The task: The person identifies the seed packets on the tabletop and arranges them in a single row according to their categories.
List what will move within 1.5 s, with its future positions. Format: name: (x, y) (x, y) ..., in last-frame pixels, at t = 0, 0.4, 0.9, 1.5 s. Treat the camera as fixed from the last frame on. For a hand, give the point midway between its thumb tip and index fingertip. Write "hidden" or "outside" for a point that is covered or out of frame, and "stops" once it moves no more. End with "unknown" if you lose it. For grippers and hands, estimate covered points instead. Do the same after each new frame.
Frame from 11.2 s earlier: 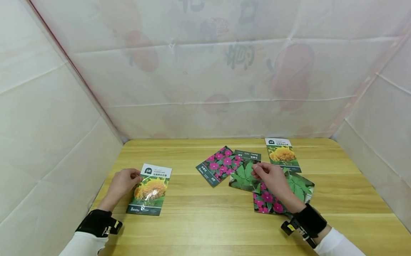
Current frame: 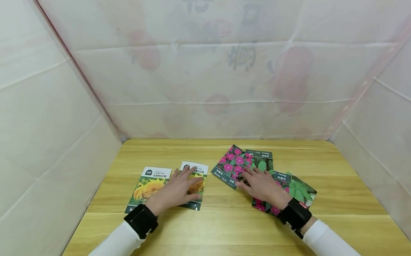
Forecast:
yellow sunflower seed packet: (191, 185) (189, 188) (183, 193) (182, 194)
left hand: (198, 190) (197, 194) (191, 200) (195, 191)

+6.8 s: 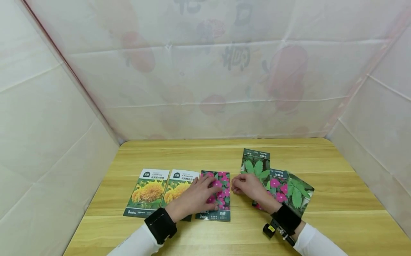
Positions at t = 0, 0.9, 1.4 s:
left hand: (218, 202) (214, 203) (213, 194)
right hand: (230, 184) (241, 174) (257, 165)

